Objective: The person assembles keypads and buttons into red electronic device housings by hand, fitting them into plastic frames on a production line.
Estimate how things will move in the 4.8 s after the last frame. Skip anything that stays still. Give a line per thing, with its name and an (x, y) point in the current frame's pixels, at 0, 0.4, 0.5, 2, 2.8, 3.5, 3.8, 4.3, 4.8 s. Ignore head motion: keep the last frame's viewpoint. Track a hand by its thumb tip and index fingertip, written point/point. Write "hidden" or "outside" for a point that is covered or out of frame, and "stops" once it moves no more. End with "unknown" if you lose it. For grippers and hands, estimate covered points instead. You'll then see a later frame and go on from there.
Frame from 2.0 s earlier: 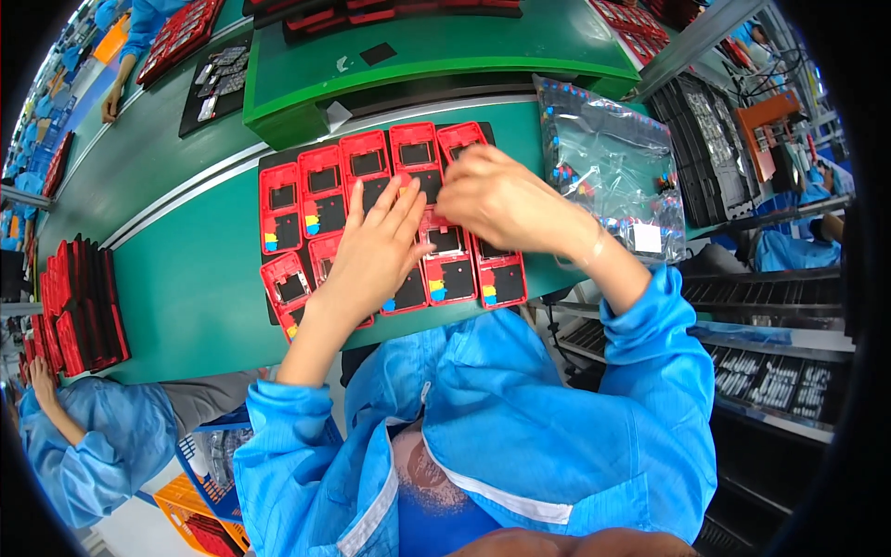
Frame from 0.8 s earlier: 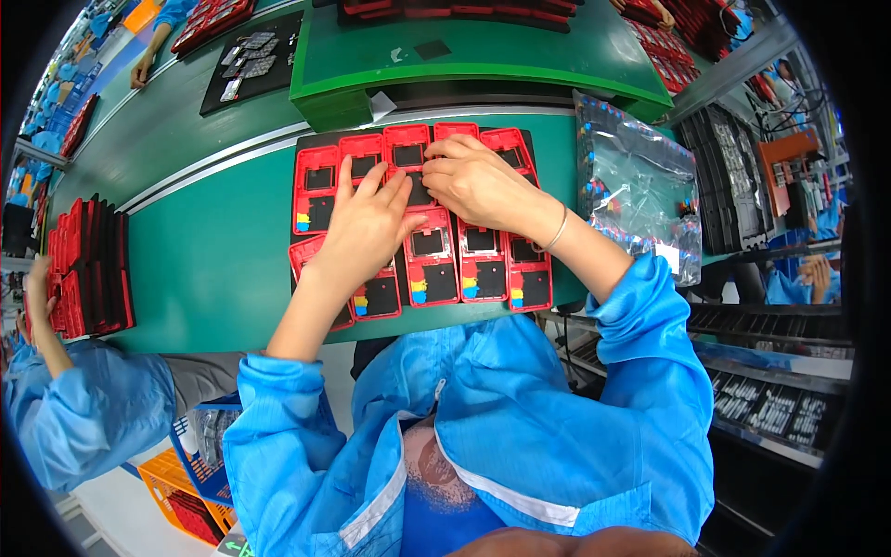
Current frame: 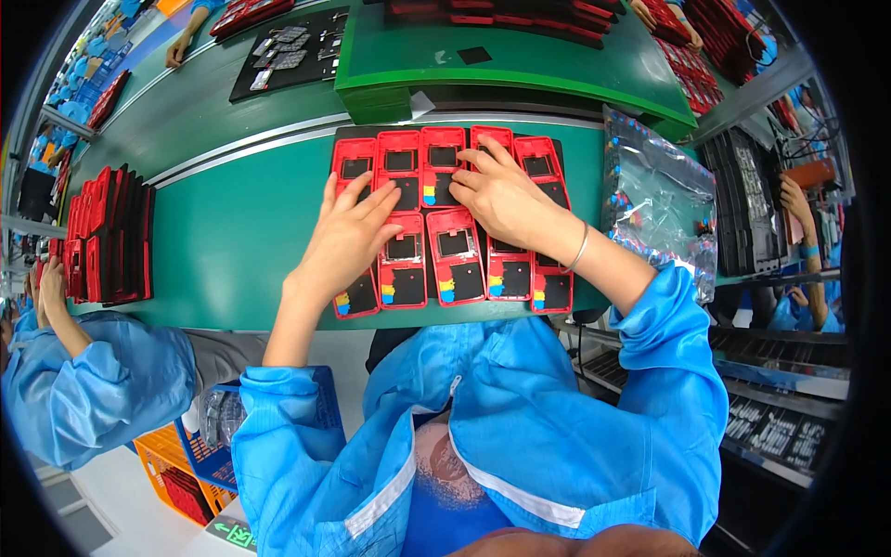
left hand: (394, 227)/(391, 192) (401, 220)/(395, 183) (399, 217)/(390, 179) (363, 308)/(360, 279) (367, 306)/(360, 274) (381, 313)/(375, 261) (402, 310)/(407, 267) (388, 312)/(393, 272) (389, 309)/(393, 278)
right hand: (470, 200)/(459, 186) (430, 199)/(427, 190) (431, 199)/(432, 193) (358, 219)/(356, 202) (387, 287)/(360, 268) (407, 323)/(394, 277) (442, 320)/(437, 283) (418, 306)/(421, 279) (434, 326)/(434, 287)

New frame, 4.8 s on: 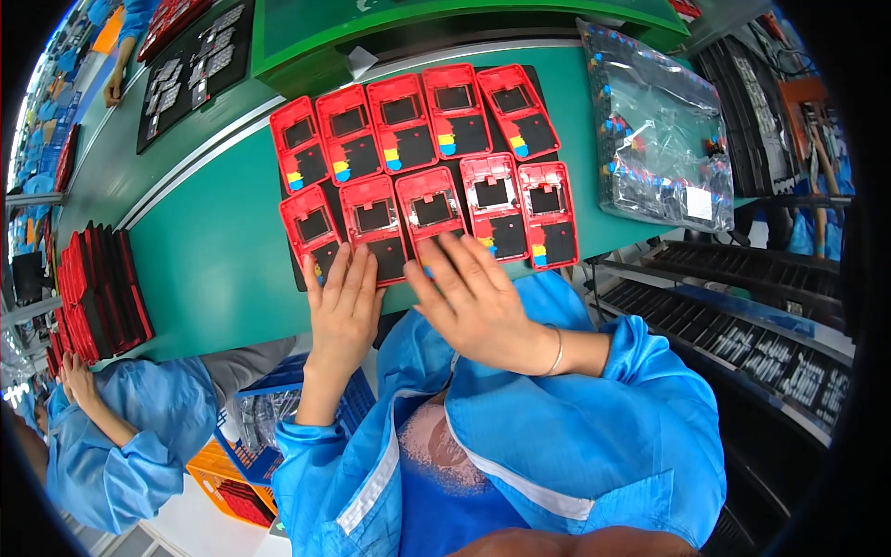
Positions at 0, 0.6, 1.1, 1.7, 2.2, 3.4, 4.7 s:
left hand: (379, 292)/(374, 260) (436, 292)/(440, 250) (491, 282)/(503, 235) (505, 279)/(506, 222) (477, 179)/(442, 122) (369, 200)/(349, 156) (366, 212)/(344, 174)
right hand: (428, 304)/(418, 263) (453, 305)/(467, 238) (506, 283)/(532, 229) (506, 203)/(516, 130) (475, 174)/(475, 131) (409, 192)/(397, 145) (374, 193)/(365, 155)

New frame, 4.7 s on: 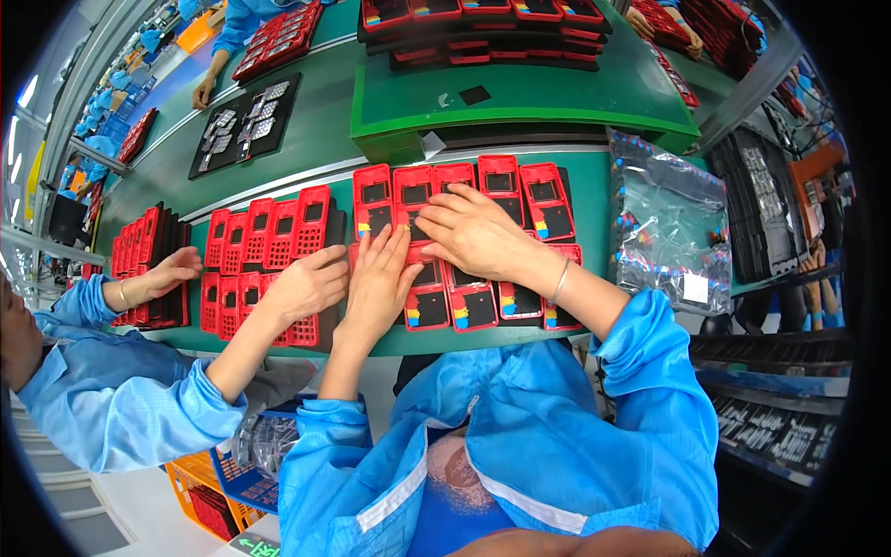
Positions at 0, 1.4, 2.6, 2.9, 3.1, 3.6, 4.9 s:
black tray of red phone housings: (466, 245) (465, 246) (462, 248) (472, 60) outside outside outside
black tray of red phone housings: (271, 269) (271, 269) (271, 269) (271, 269) (271, 269) (271, 269) (463, 267)
left hand: (418, 268)/(406, 234) (369, 302)/(348, 269) (325, 305)/(302, 251) (282, 113)/(277, 85) (330, 14)/(329, 5) outside (315, 303)/(322, 291)
right hand: (428, 254)/(427, 222) (484, 253)/(488, 204) (600, 232)/(611, 186) (628, 38)/(608, 28) outside outside (569, 291)/(562, 266)

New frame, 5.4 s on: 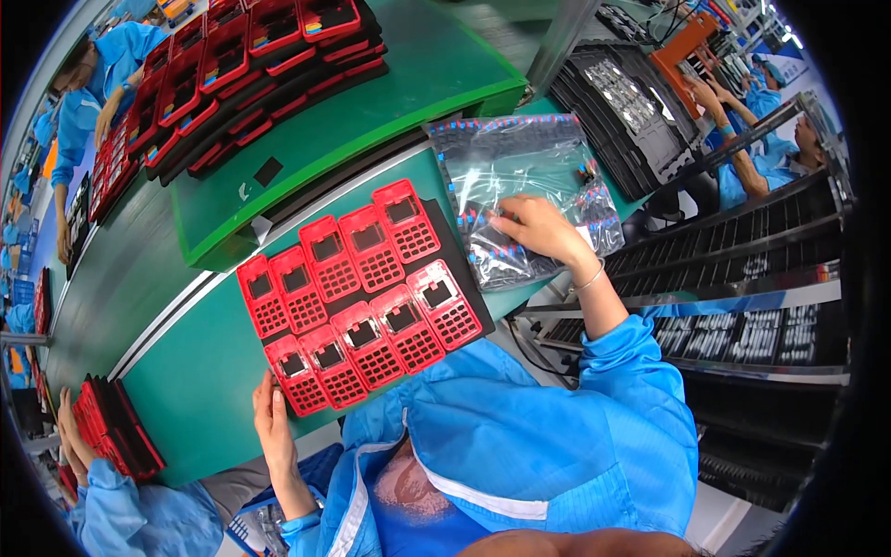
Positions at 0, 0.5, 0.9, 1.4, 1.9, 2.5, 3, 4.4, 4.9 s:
bunch of black keypads: (496, 223) (488, 216) (484, 211) (481, 217) (519, 189) (349, 344) (329, 374) (304, 393) (303, 391)
left hand: (276, 392)/(268, 370) (286, 394)/(273, 368) (288, 396)/(272, 368) (287, 395)/(272, 368) (273, 398)/(260, 375) (360, 357)/(345, 310) (324, 386)/(332, 346) (270, 396)/(282, 368) (269, 393)/(281, 364)
right hand: (494, 221)/(507, 216) (471, 241)/(475, 205) (479, 232)/(467, 206) (467, 237)/(465, 202) (520, 196)/(509, 161) (367, 365)/(319, 320) (324, 329)/(286, 349) (278, 302)/(259, 290) (302, 316)/(282, 309)

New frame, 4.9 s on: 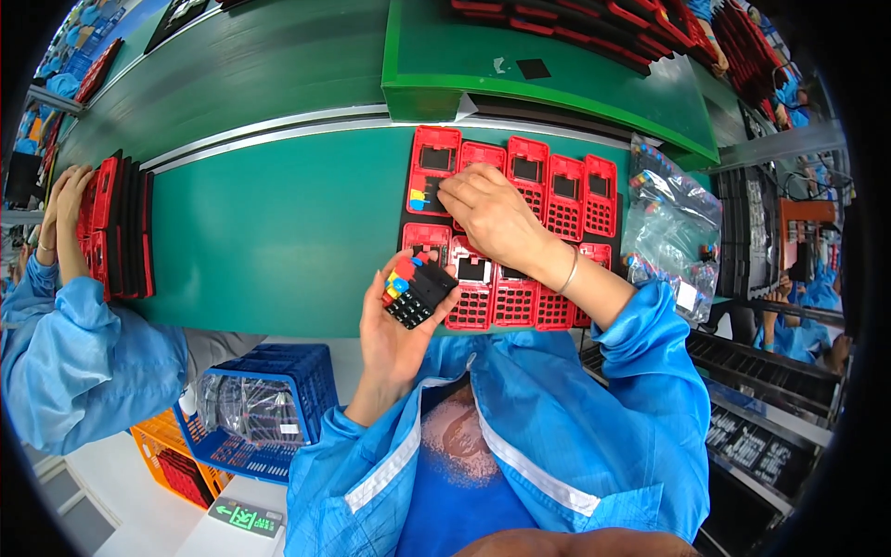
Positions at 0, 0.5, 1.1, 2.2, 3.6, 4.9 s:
bunch of black keypads: (416, 290) (422, 285) (426, 278) (439, 282) (467, 275) (486, 277)
black keypad with colored buttons: hidden hidden (491, 200) (478, 213) stops
black keypad with colored buttons: hidden hidden hidden (447, 258) (522, 205) (522, 205)
left hand: (375, 273)/(409, 250) (388, 270)/(410, 234) (390, 272)/(408, 241) (410, 276)/(415, 242) (431, 269)/(444, 242) (455, 269)/(469, 242)
right hand: (459, 215)/(443, 195) (433, 302)/(435, 270) (489, 228)/(490, 211) (468, 261)/(469, 243) (508, 246)/(511, 232) (567, 252)/(563, 231)

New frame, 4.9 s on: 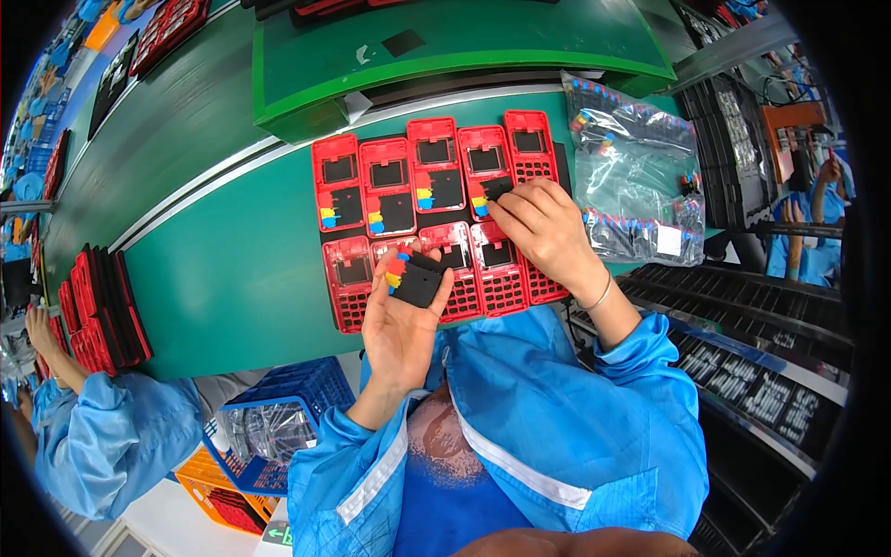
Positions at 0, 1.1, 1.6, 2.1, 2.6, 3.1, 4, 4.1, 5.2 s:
bunch of black keypads: (416, 277) (431, 277) (438, 280) (441, 279) (441, 281) (444, 281) (444, 286) (443, 285) (333, 321)
black keypad with colored buttons: hidden (465, 244) (540, 178) (538, 177) (538, 173) (537, 181) hidden hidden (522, 190)
left hand: (379, 278)/(391, 245) (398, 279)/(407, 244) (412, 281)/(412, 247) (415, 280)/(416, 249) (416, 282)/(417, 250) (418, 283)/(420, 250) (418, 287)/(420, 254) (419, 287)/(419, 252) (312, 337)/(300, 304)
right hand: (507, 226)/(494, 205) (491, 242)/(486, 227) (547, 168)/(544, 155) (554, 190)/(538, 176) (550, 168)/(540, 152) (538, 166)/(532, 157) (517, 222)/(504, 201) (515, 221)/(501, 201) (377, 322)/(356, 307)

